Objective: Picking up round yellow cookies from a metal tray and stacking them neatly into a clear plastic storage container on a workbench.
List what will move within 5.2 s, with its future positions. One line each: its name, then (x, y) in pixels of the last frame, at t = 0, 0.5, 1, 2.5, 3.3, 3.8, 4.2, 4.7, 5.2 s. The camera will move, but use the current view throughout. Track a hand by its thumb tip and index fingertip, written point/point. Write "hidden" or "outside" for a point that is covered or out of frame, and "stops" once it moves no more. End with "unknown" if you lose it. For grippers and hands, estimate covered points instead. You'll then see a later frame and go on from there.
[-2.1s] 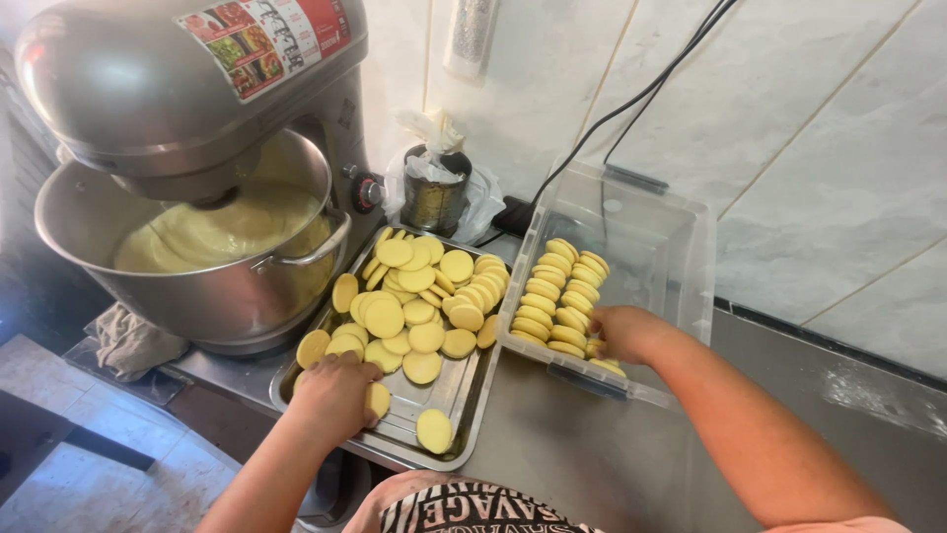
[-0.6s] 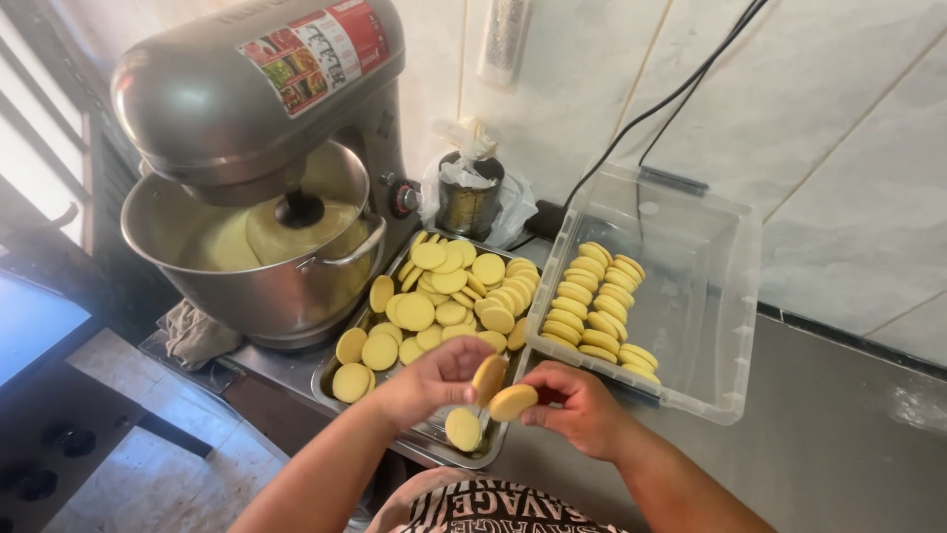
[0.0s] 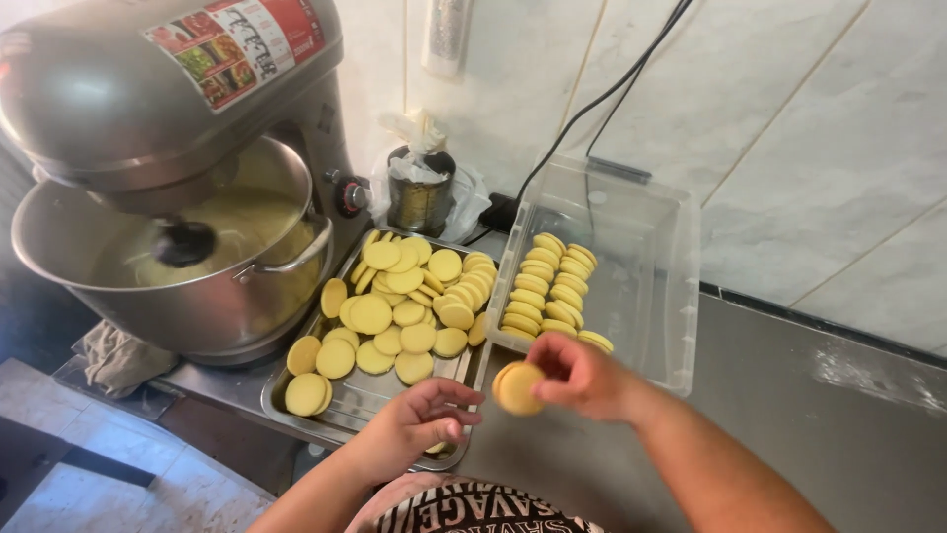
round yellow cookie: (521, 389) (596, 331) stops
round yellow cookie: (511, 385) (598, 325) stops
round yellow cookie: (435, 444) (435, 444) (435, 444) (440, 407) (452, 427) (601, 293) (601, 314) stops
round yellow cookie: (306, 394) (320, 387) hidden (405, 404) (440, 426) (609, 289) (604, 307) (607, 309) (611, 311)
round yellow cookie: hidden hidden hidden hidden hidden (415, 369) (415, 369) (415, 369) (428, 348)
left hand: (462, 426)/(469, 405) (348, 390)/(336, 365) (336, 395)/(302, 370) (426, 435)/(412, 388) (462, 461)/(441, 401) (422, 448)/(424, 440) (427, 455)/(425, 447) (418, 405)/(417, 384) (437, 371)/(405, 335)
right hand: (540, 389)/(531, 368) (605, 325)/(606, 316) (598, 329)/(599, 306) (443, 428)/(442, 392) (458, 429)/(440, 395) (594, 311)/(595, 290) (616, 316)/(607, 313) (581, 336)/(573, 320) (458, 418)/(454, 406)

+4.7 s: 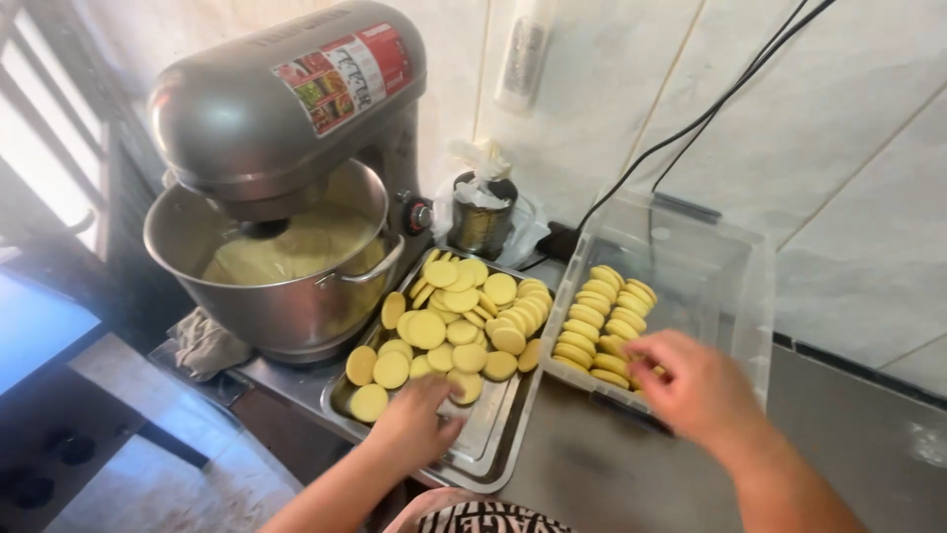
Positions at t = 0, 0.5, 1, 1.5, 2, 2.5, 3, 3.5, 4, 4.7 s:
round yellow cookie: (465, 386) (479, 364) (505, 422) (498, 415) (497, 396) (502, 404) (565, 326) (684, 340) (662, 338) (662, 338)
round yellow cookie: hidden hidden hidden (441, 327) (489, 382) (498, 400) (576, 331) (689, 335) (675, 331) (675, 331)
left hand: (465, 419)/(466, 398) (487, 387)/(458, 349) (495, 428)/(495, 389) (428, 347)/(439, 319) (475, 378)/(474, 368) (512, 427)/(506, 399) (560, 337)/(552, 318) (671, 328)/(680, 327) (638, 338)/(660, 323) (502, 390)/(494, 367)
right hand: (638, 369)/(630, 351) (505, 438)/(502, 425) (498, 438)/(501, 415) (501, 428)/(508, 413) (501, 420)/(509, 397) (497, 422)/(518, 408) (506, 410)/(524, 417) (513, 412)/(526, 419) (509, 409)/(528, 417) (518, 416)/(534, 424)

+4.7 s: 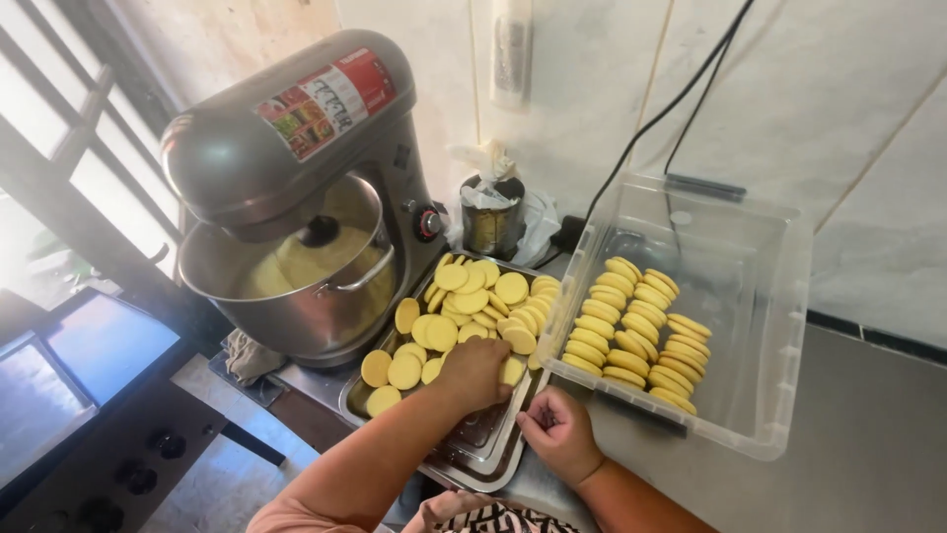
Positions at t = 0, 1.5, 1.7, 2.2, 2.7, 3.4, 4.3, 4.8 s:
round yellow cookie: (511, 372) (507, 404) (504, 402) (498, 370) (709, 319) (689, 315) stops
round yellow cookie: hidden (477, 397) (485, 406) (503, 370) (712, 312) (693, 309) stops
round yellow cookie: hidden hidden hidden hidden hidden hidden (495, 387) (490, 419)
left hand: (508, 390)/(499, 368) (479, 385)/(483, 384) (481, 390)/(495, 393) (511, 373)/(518, 371) (700, 327)/(712, 308) (622, 296)/(637, 288) (487, 387)/(477, 374) (442, 341)/(445, 314)
right hand: (520, 415)/(535, 423) (515, 413)/(515, 402) (519, 411)/(510, 400) (528, 410)/(519, 405) (521, 433)/(511, 436) (520, 423)/(509, 434) (510, 410)/(521, 369) (501, 419)/(504, 406)

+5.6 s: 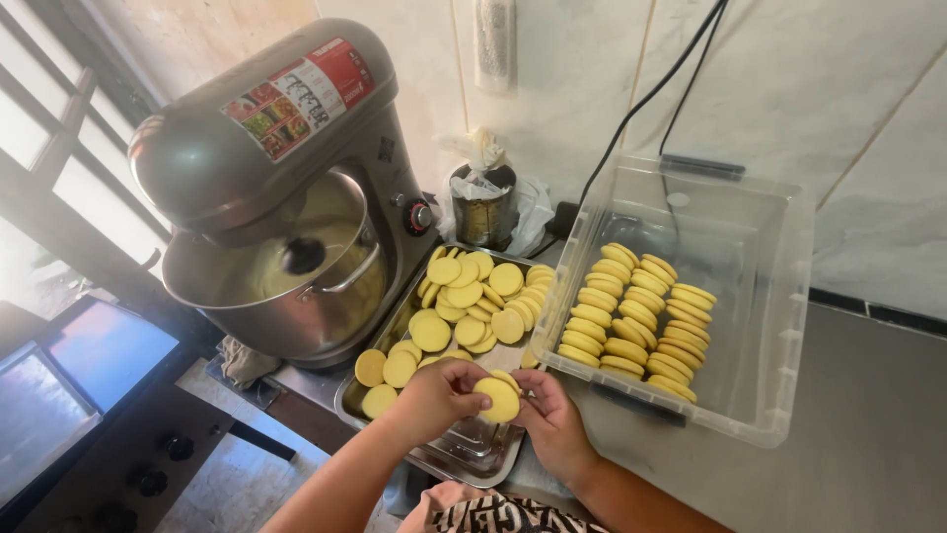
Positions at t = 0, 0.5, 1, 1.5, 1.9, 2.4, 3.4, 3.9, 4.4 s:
round yellow cookie: (505, 388) (504, 388) (630, 304) (731, 280) (720, 285) (709, 274) (709, 274) (709, 274) hidden
round yellow cookie: (494, 400) (503, 398) (622, 301) (726, 285) (716, 290) (704, 280) (704, 280) (704, 280) hidden
pair of round yellow cookies: hidden hidden hidden hidden hidden hidden (522, 331) (498, 384) (603, 268)
left hand: (490, 404)/(491, 392) (495, 401)/(483, 384) (615, 281)/(611, 268) (703, 271)/(725, 277) (683, 281)/(707, 285) (497, 287)/(502, 286) (521, 354)/(515, 324) (500, 405)/(507, 382) (460, 422)/(467, 377)
right hand: (515, 400)/(515, 377) (507, 407)/(518, 382) (517, 409)/(521, 409) (531, 416)/(534, 420) (521, 414)/(522, 417) (521, 410)/(521, 413) (523, 414)/(524, 416) (513, 424)/(490, 404) (593, 294)/(590, 263)

